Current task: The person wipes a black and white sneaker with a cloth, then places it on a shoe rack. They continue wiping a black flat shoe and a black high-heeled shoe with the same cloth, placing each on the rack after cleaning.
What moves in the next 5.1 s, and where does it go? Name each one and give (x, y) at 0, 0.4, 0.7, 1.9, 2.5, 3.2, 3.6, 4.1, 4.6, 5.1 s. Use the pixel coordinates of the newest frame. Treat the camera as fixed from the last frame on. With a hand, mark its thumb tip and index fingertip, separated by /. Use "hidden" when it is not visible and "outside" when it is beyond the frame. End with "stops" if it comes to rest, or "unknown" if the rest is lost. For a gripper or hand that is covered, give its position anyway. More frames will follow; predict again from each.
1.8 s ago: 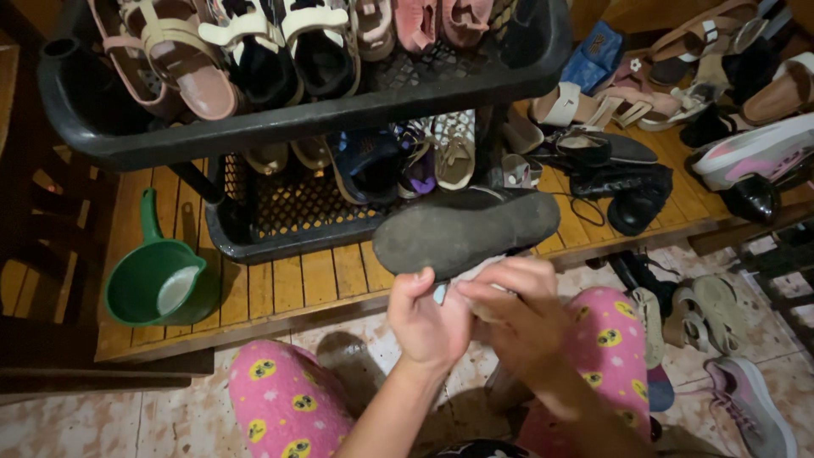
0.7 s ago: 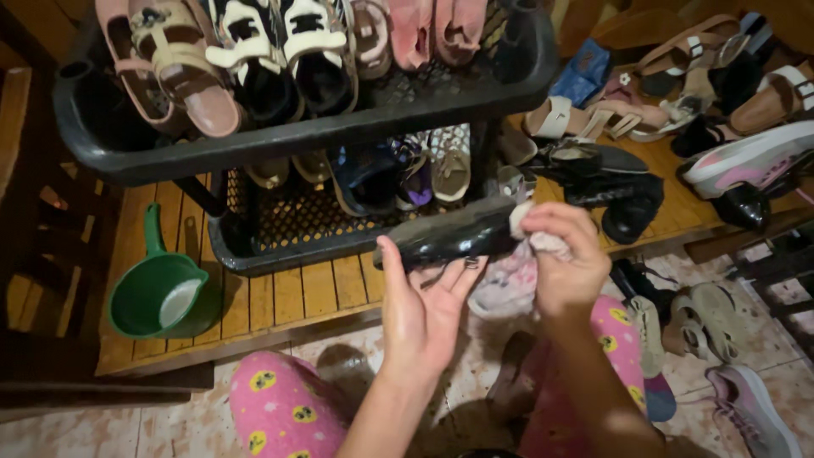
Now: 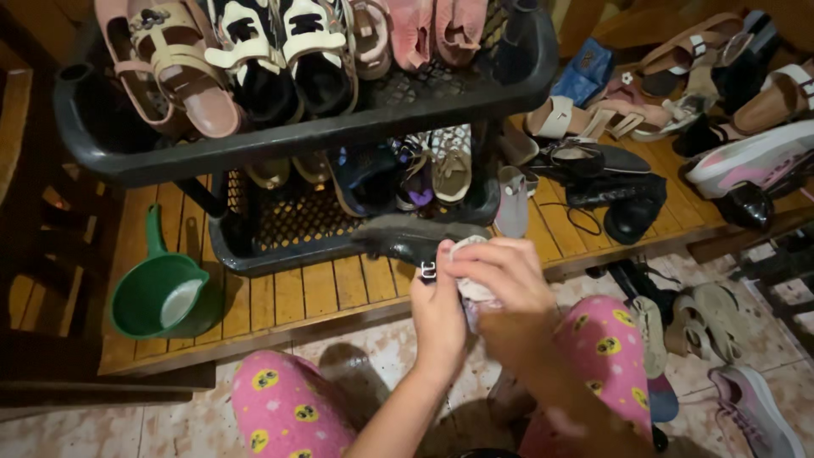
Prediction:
black strap flat shoe with light blue insole: (420, 242) (416, 236) (438, 247) (457, 261) (436, 254) (454, 264) (450, 257) (449, 251) (438, 248) (437, 251)
pink and white patterned cloth: (474, 280) (483, 278) (499, 286) (503, 281) (471, 295) (504, 287) (497, 292) (487, 292) (477, 306) (484, 312)
left hand: (443, 240)/(468, 252) (432, 244)/(454, 241) (406, 229)/(439, 222) (426, 229)/(459, 229) (403, 233)/(438, 236) (414, 231)/(449, 230) (416, 228)/(457, 226) (406, 228)/(445, 221) (399, 230)/(425, 221) (399, 233)/(429, 225)
right hand: (483, 292)/(469, 267) (487, 287)/(483, 262) (511, 266)/(519, 243) (503, 256)/(508, 236) (475, 272)/(469, 257) (496, 251)/(508, 224) (491, 259)/(490, 241) (477, 254)/(483, 244) (474, 268)/(478, 254) (467, 261)/(472, 246)

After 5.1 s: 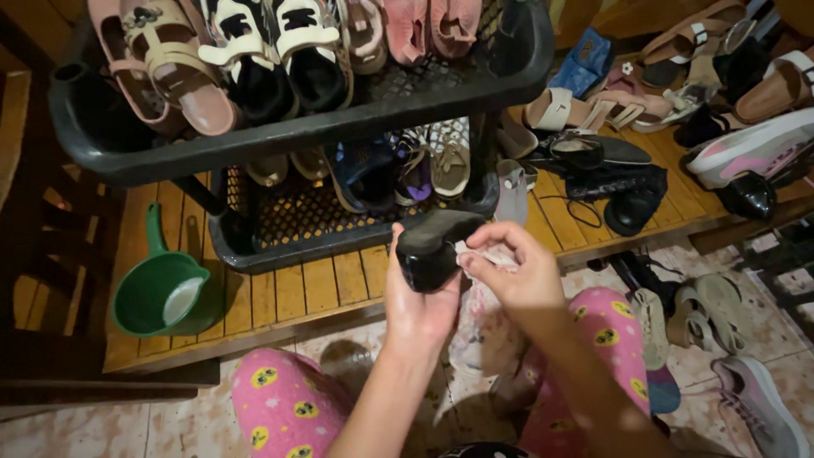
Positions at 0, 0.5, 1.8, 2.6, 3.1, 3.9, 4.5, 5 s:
black strap flat shoe with light blue insole: (435, 247) (441, 257) (445, 258) (452, 259) (457, 267) (449, 278) (462, 273) (446, 252)
pink and white patterned cloth: (483, 308) (486, 297) (485, 305) (518, 284) (525, 264) (490, 251) (522, 261) (454, 284)
left hand: (396, 230)/(426, 221) (408, 240)/(437, 234) (400, 229)/(449, 218) (420, 274)/(451, 269) (426, 255)/(470, 257) (422, 261)/(473, 272) (426, 259)/(474, 265) (411, 261)/(434, 257)
right hand: (465, 256)/(470, 241) (462, 267)/(461, 254) (489, 261)/(492, 251) (513, 236)/(510, 200) (539, 198)/(538, 172) (488, 260)/(502, 208) (526, 204)/(525, 190) (428, 345)/(444, 273)

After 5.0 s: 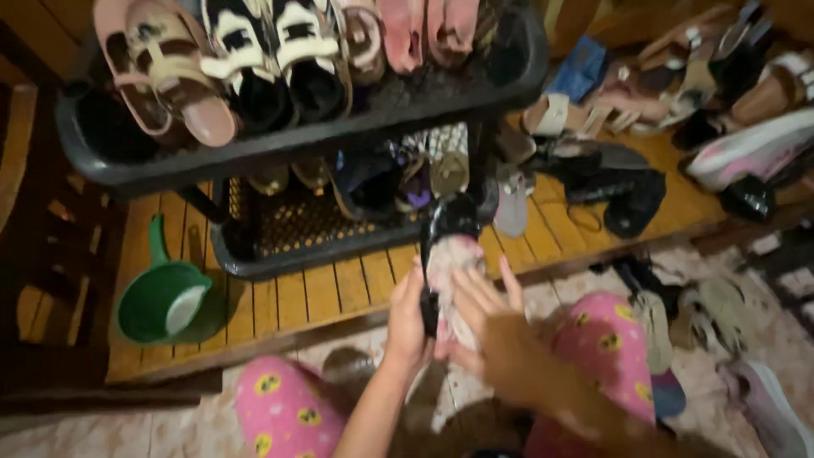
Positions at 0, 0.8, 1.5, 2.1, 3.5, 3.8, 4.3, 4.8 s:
black strap flat shoe with light blue insole: (448, 254) (431, 239) (469, 264) (466, 277) (469, 8) (419, 30) (439, 50) (439, 50)
pink and white patterned cloth: (455, 286) (443, 303) (449, 338) (453, 342) (543, 255) (545, 296) (519, 314) (541, 262)
left hand: (413, 263)/(435, 260) (406, 261)/(434, 253) (436, 259)/(450, 241) (431, 268)/(446, 260) (440, 17)/outside (396, 48)/(376, 4) (459, 83)/(445, 53) (521, 253)/(519, 247)
right hand: (430, 347)/(445, 275) (415, 315)/(421, 237) (450, 340)/(449, 336) (443, 354)/(444, 330) (553, 198)/(545, 209) (546, 240)/(539, 248) (520, 260)/(511, 269) (572, 246)/(562, 251)

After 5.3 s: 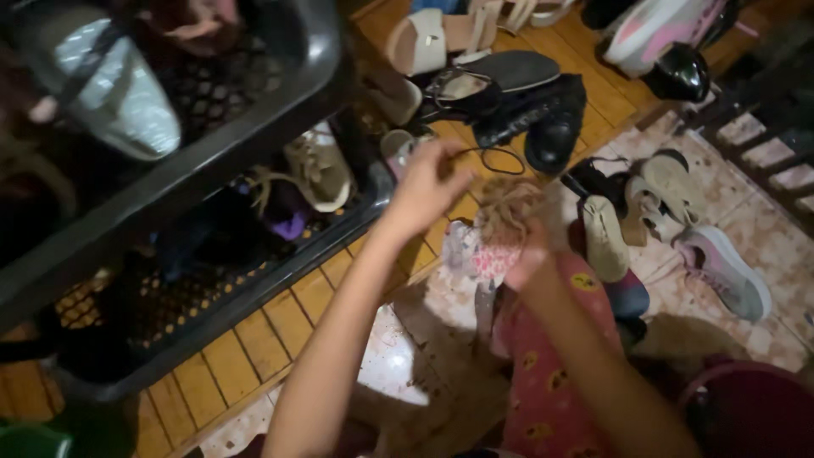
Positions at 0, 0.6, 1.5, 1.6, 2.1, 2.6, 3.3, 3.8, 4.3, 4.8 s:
pink and white patterned cloth: (493, 232) (484, 244) (632, 189) (632, 198) hidden hidden (579, 263) outside outside outside
black flat shoe with studded strap and beige insole: (455, 92) (445, 100) (340, 282) (332, 290) (305, 345) stops
black flat shoe with studded strap and beige insole: hidden hidden hidden hidden hidden (487, 213) (444, 149) stops
black strap flat shoe with light blue insole: (628, 331) (628, 331) (628, 331) (628, 331) (628, 331) (628, 331) (628, 331) (661, 356) (678, 354) (349, 296)
left hand: (471, 178)/(459, 151) (445, 121)/(434, 104) (373, 325)/(335, 301) (365, 332)/(325, 310) (346, 353)/(312, 334) (345, 356)/(310, 336) (400, 363)/(386, 329) outside/(593, 457) outside/(608, 438) outside
right hand: (509, 203)/(491, 199) (491, 210)/(474, 205) (608, 232)/(596, 225) (633, 240)/(625, 235) (607, 269)/(602, 266) (590, 285)/(586, 281) (589, 252)/(593, 223) (628, 343)/(631, 335) (677, 347)/(694, 338) (395, 370)/(360, 357)

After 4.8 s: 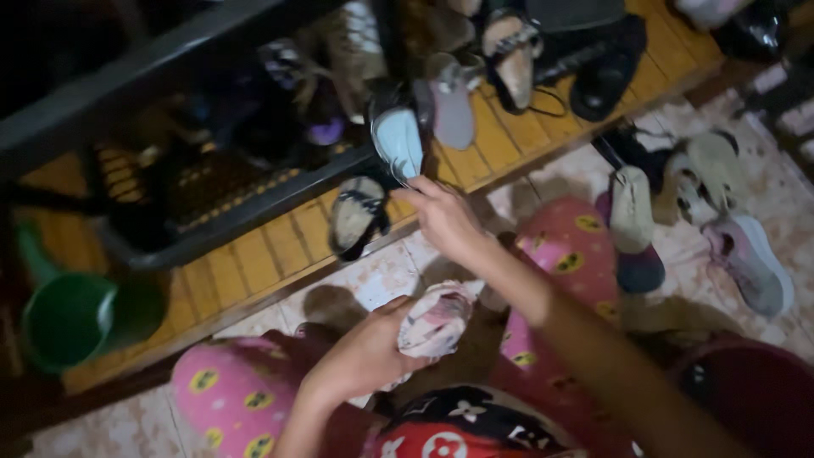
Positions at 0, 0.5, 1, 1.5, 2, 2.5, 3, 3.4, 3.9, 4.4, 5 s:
pink and white patterned cloth: (435, 321) (400, 190) (459, 189) (447, 217) (381, 120) (372, 119) (340, 136) (352, 130) (351, 133) (353, 149) (373, 130)
black strap flat shoe with light blue insole: (397, 137) (354, 156) (392, 154) (386, 151) (352, 142) (329, 110) (297, 159) (289, 163) (282, 167) (281, 162) (307, 154)
left hand: (431, 360)/(431, 303) (404, 211)/(381, 173) (404, 156)/(413, 146) (360, 143)/(386, 138) (350, 134)/(351, 120) (311, 150)/(356, 132) (347, 179)/(341, 133) (372, 196)/(327, 130) (394, 214)/(347, 135) (405, 230)/(344, 135) (383, 214)/(354, 139)
right hand: (424, 212)/(396, 192) (411, 198)/(400, 186) (468, 161)/(460, 145) (448, 190)/(437, 179) (378, 120)/(376, 70) (354, 96)/(355, 71) (359, 116)/(318, 90) (365, 128)/(325, 111) (358, 123)/(319, 120) (334, 126)/(309, 115) (362, 119)/(351, 91)

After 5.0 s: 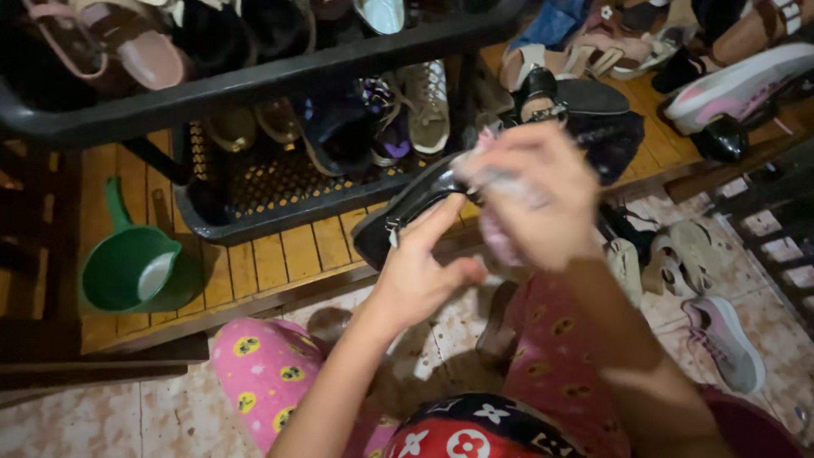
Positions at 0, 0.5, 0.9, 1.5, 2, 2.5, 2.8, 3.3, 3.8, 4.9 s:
pink and white patterned cloth: (502, 193) (495, 209) (505, 209) (564, 198) (544, 226) (506, 233) (509, 204) (486, 237) (469, 231) (518, 201)
black strap flat shoe with light blue insole: (412, 207) (405, 204) (409, 198) (422, 200) (456, 196) (450, 154) (459, 188) (453, 175) (435, 166) (459, 190)
left hand: (480, 267)/(451, 200) (501, 274)/(472, 190) (505, 268)/(474, 198) (501, 293)/(471, 211) (444, 259)/(461, 211) (362, 175)/(434, 166) (420, 183)/(439, 179) (449, 174)/(454, 176) (406, 152)/(422, 148) (411, 201)/(443, 182)
right hand: (491, 183)/(493, 161) (460, 191)/(460, 169) (468, 186)/(467, 163) (533, 166)/(536, 139) (536, 176)/(534, 164) (500, 211)/(495, 190) (499, 158)/(507, 145) (477, 209)/(489, 198) (477, 227)/(479, 201) (538, 166)/(531, 162)

